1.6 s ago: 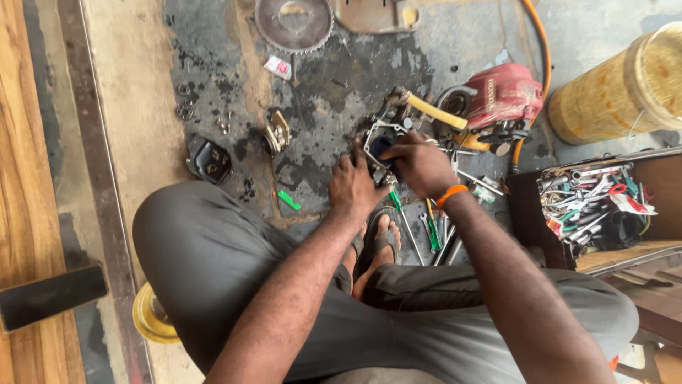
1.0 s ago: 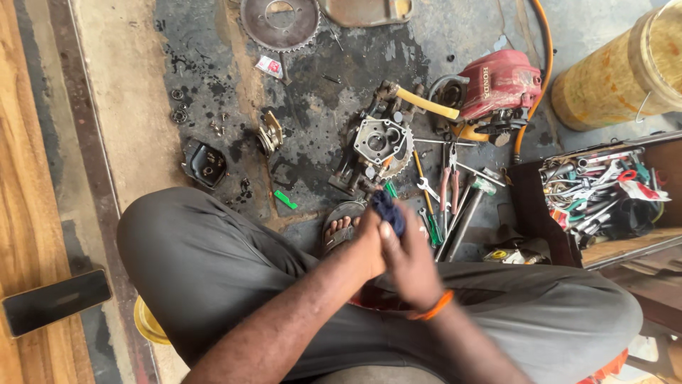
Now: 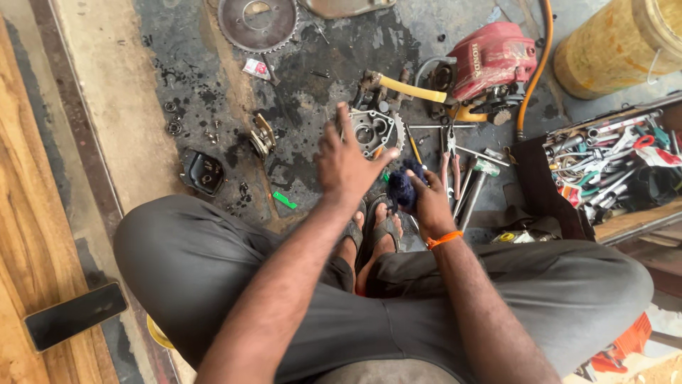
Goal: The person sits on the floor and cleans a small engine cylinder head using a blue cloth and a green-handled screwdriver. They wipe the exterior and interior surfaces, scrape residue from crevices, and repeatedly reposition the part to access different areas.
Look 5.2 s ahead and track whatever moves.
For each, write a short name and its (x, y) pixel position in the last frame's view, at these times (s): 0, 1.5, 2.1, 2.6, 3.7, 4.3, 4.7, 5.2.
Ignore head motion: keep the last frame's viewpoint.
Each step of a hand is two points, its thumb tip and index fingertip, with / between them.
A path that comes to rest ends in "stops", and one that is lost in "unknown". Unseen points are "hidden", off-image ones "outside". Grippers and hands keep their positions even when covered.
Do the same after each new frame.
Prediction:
dark blue cloth: (404, 187) (416, 187) (407, 193) (408, 194) (379, 163) (370, 165) (394, 189) (409, 189)
left hand: (391, 152)/(338, 107) (372, 132)/(361, 117) (356, 107)/(349, 97) (352, 101)/(351, 94) (375, 117)/(372, 104) (379, 118)/(375, 102) (378, 116)/(374, 102) (373, 114)/(363, 102)
right hand: (411, 175)/(412, 171) (423, 178)/(429, 171) (414, 188)/(408, 174) (408, 187)/(401, 180) (382, 178)/(387, 154) (374, 175)/(371, 151) (400, 186)/(382, 169) (411, 193)/(412, 180)

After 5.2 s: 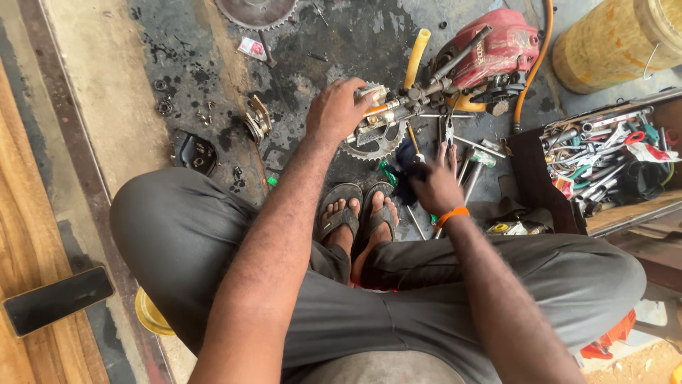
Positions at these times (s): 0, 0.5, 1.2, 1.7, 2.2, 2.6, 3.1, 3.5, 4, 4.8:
dark blue cloth: (408, 176) (441, 212) (426, 217) (416, 221) (416, 221) (416, 221) (416, 221) hidden hidden hidden
green-handled scraper blade: (272, 181) (272, 181) (272, 181) (267, 171) (289, 187) (359, 146) (402, 145) (364, 150) (424, 181) (389, 157)
left hand: (373, 99)/(363, 86) (354, 126)/(337, 95) (128, 193)/(120, 180) (128, 193)/(123, 176) (168, 170)/(146, 159) (297, 149)/(275, 123) (361, 175)/(343, 149) (367, 186)/(368, 182) (354, 204)/(353, 200) (350, 159)/(343, 93)
right hand: (408, 181)/(409, 169) (429, 203)/(441, 200) (357, 198)/(356, 191) (288, 201)/(292, 189) (304, 221)/(305, 217) (399, 179)/(391, 171) (414, 175)/(415, 168) (387, 201)/(376, 202) (394, 221)/(377, 210) (385, 153)/(385, 156)

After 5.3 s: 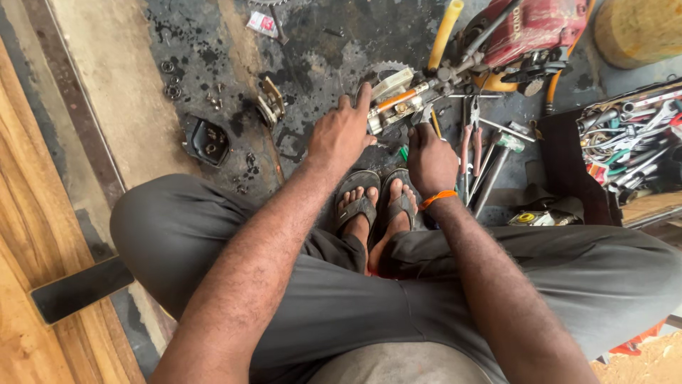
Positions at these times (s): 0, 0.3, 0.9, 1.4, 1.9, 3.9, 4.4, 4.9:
green-handled scraper blade: (405, 150) (404, 150) (405, 133) hidden hidden hidden hidden hidden
left hand: (370, 139)/(361, 82) (371, 140)/(362, 82) (370, 140)/(360, 83) (371, 143)/(361, 81) (370, 142)/(359, 82) outside (20, 75)/(19, 61) (146, 37)/(159, 36)
right hand: (411, 132)/(415, 135) (410, 132)/(409, 138) (406, 130)/(405, 138) (389, 136)/(390, 140) (393, 130)/(395, 136) (246, 91)/(246, 88) (328, 177)/(329, 187) (465, 141)/(461, 147)

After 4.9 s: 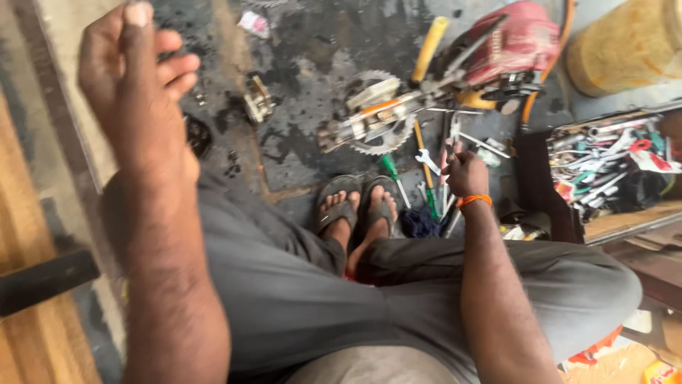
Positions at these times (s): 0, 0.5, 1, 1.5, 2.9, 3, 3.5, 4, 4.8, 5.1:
dark blue cloth: (420, 222) (413, 222) (366, 202) (358, 186) (350, 110) (349, 110) (350, 110) (353, 111) (349, 92) (347, 93)
metal engine part with yellow hose: (378, 115) (378, 115) (378, 115) (378, 115) (379, 111) (379, 110) (380, 109) (382, 111) (379, 101) (380, 103)
green-handled scraper blade: hidden hidden (391, 179) (380, 217) (388, 135) (374, 139) (386, 137) (393, 137) stops
left hand: (134, 21)/(148, 23) (296, 97)/(297, 112) (366, 172)/(366, 186) (358, 167)/(352, 170) (350, 132)/(339, 93) (350, 132)/(340, 93) (352, 131)/(343, 92) (354, 130)/(343, 93) (354, 117)/(339, 99) (356, 116)/(346, 94)
right hand: (445, 153)/(442, 160) (413, 214)/(423, 219) (378, 192)/(374, 191) (369, 196)/(366, 200) (382, 140)/(382, 148) (384, 140)/(384, 147) (384, 141)/(387, 149) (388, 144)/(388, 150) (402, 139)/(390, 148) (424, 146)/(399, 148)

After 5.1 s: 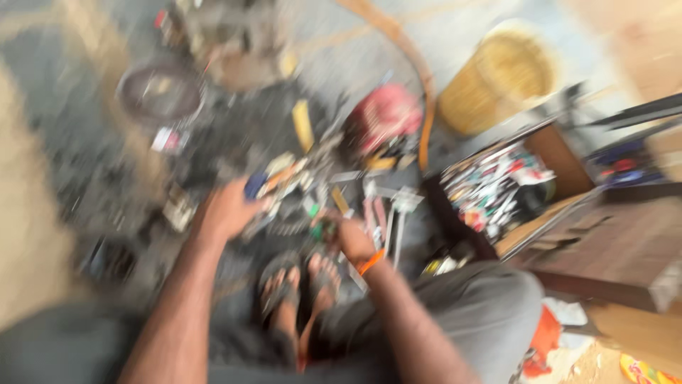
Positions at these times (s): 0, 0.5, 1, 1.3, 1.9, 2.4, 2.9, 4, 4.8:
dark blue cloth: (256, 186) (263, 201) (204, 183) (255, 218) (207, 225) (297, 271) (318, 253) (304, 217) (296, 183)
green-handled scraper blade: (315, 211) (323, 209) (326, 209) (316, 213) (295, 255) hidden hidden hidden (350, 250)
left hand: (272, 202)/(260, 184) (278, 215)/(260, 189) (212, 179)/(199, 171) (226, 193)/(238, 194) (201, 194)/(199, 199) (299, 240)/(291, 243) (295, 230)/(279, 228) (293, 222)/(267, 169) (280, 212)/(265, 169)
right hand: (343, 211)/(322, 217) (332, 212)/(324, 221) (332, 207)/(326, 217) (324, 216)/(315, 227) (309, 260)/(308, 267) (351, 242)/(362, 234) (323, 247)/(319, 238) (313, 218)/(309, 202) (295, 196)/(295, 179)

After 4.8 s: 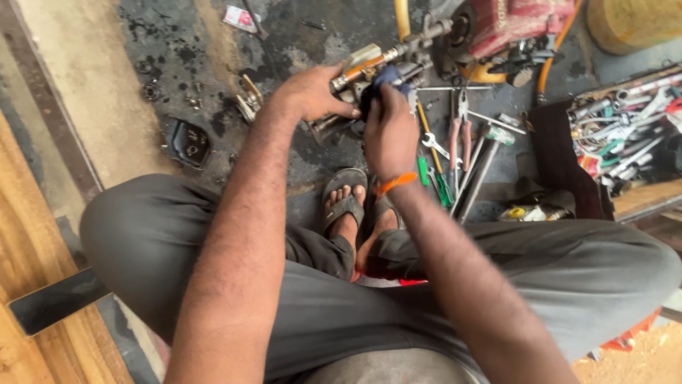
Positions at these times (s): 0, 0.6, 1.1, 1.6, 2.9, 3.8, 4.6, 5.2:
dark blue cloth: (384, 87) (380, 116) (378, 111) (386, 101) (389, 107) (427, 164) (405, 151) (438, 156)
metal engine part with yellow hose: (364, 80) (369, 84) (369, 84) (372, 83) (381, 79) (382, 85) (386, 90) (386, 96)
left hand: (357, 120)/(346, 65) (361, 120)/(346, 64) (361, 122)/(346, 64) (366, 120)/(350, 63) (371, 120)/(353, 70) (365, 121)/(355, 57) (373, 128)/(357, 62) (377, 125)/(342, 58)
right hand: (379, 105)/(383, 82) (393, 123)/(389, 88) (386, 117)/(385, 110) (393, 126)/(391, 81) (391, 142)/(392, 104) (422, 168)/(431, 159) (422, 147)/(429, 146) (469, 125)/(471, 127)

